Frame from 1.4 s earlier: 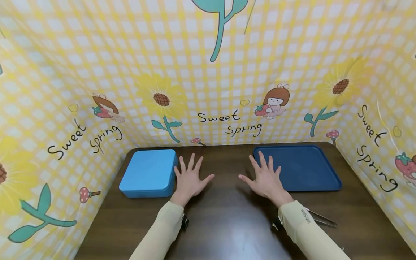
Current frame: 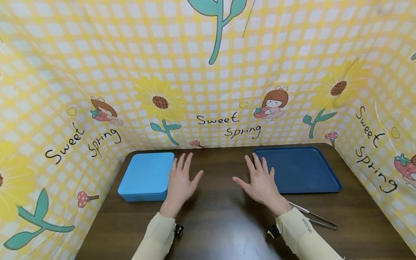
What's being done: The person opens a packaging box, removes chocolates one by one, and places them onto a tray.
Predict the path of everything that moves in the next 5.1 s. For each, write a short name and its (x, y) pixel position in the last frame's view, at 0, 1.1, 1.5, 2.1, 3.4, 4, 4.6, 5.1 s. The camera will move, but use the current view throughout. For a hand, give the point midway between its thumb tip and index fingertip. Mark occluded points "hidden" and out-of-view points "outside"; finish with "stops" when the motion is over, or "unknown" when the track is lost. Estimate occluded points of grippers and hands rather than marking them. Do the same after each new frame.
light blue square box lid: (147, 173) (147, 173) (147, 173) (149, 173) (176, 177) (189, 177) (207, 178) (219, 178)
blue chocolate box base with compartments: (148, 181) (148, 181) (148, 181) (150, 180) (177, 184) (189, 185) (208, 185) (219, 185)
left hand: (190, 161) (126, 170) (121, 174) (121, 178) (147, 182) (162, 184) (183, 186) (194, 185)
right hand: (232, 165) (214, 165) (207, 169) (193, 176) (187, 177) (203, 180) (222, 180) (233, 180)

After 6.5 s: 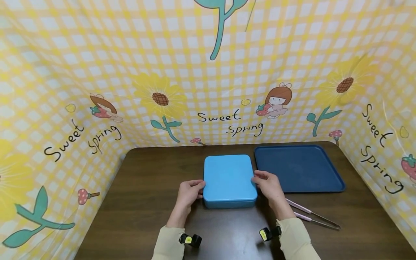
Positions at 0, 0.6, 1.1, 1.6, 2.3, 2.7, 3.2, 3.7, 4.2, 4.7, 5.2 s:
left hand: (198, 181) (198, 182) (199, 182) (198, 182) (199, 182) (198, 181) (198, 179) (197, 176) (195, 171) (193, 170) (193, 167)
right hand: (246, 174) (246, 175) (246, 174) (246, 174) (246, 174) (246, 173) (247, 172) (246, 171) (245, 168) stops

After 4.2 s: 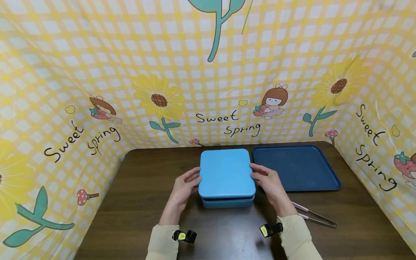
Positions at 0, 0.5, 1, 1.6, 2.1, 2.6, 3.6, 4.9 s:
light blue square box lid: (226, 173) (226, 172) (225, 170) (225, 164) (224, 159) (224, 160) (222, 164) (224, 170)
left hand: (194, 171) (192, 170) (192, 167) (190, 162) (189, 161) (189, 161) (189, 162) (192, 168)

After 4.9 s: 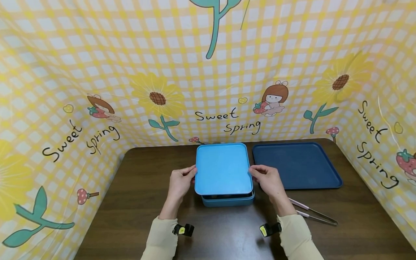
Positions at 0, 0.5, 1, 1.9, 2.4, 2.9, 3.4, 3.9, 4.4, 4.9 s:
light blue square box lid: (224, 169) (217, 170) (205, 172) (177, 177) (167, 180) (168, 183) (170, 186) stops
left hand: (191, 167) (186, 166) (175, 169) (146, 175) (136, 179) (139, 184) (142, 186) (141, 187) (141, 187) (148, 177)
right hand: (242, 168) (236, 170) (225, 174) (196, 178) (184, 183) (181, 189) (181, 192) (182, 194) (182, 194) (181, 190)

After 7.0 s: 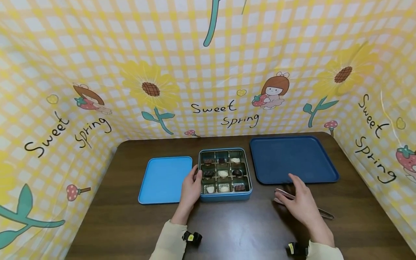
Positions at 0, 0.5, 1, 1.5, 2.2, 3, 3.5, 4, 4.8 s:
metal tongs with pink tips: (304, 204) (300, 202) (300, 201) (297, 200) (272, 164) (244, 159) (235, 160) (232, 161) (230, 160)
right hand: (275, 183) (281, 196) (287, 200) (286, 198) (263, 163) (240, 159) (232, 156) stops

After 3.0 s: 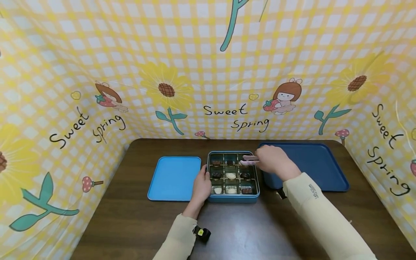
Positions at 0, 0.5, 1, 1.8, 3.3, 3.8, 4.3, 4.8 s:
metal tongs with pink tips: (255, 160) (246, 160) (242, 162) (241, 161) (260, 145) (277, 149) (276, 154) (277, 153)
white chocolate piece: (244, 163) hidden hidden hidden (251, 146) (268, 151) (268, 155) (269, 155)
right hand: (248, 162) (241, 159) (237, 162) (237, 159) (254, 145) (269, 150) (270, 154) (271, 154)

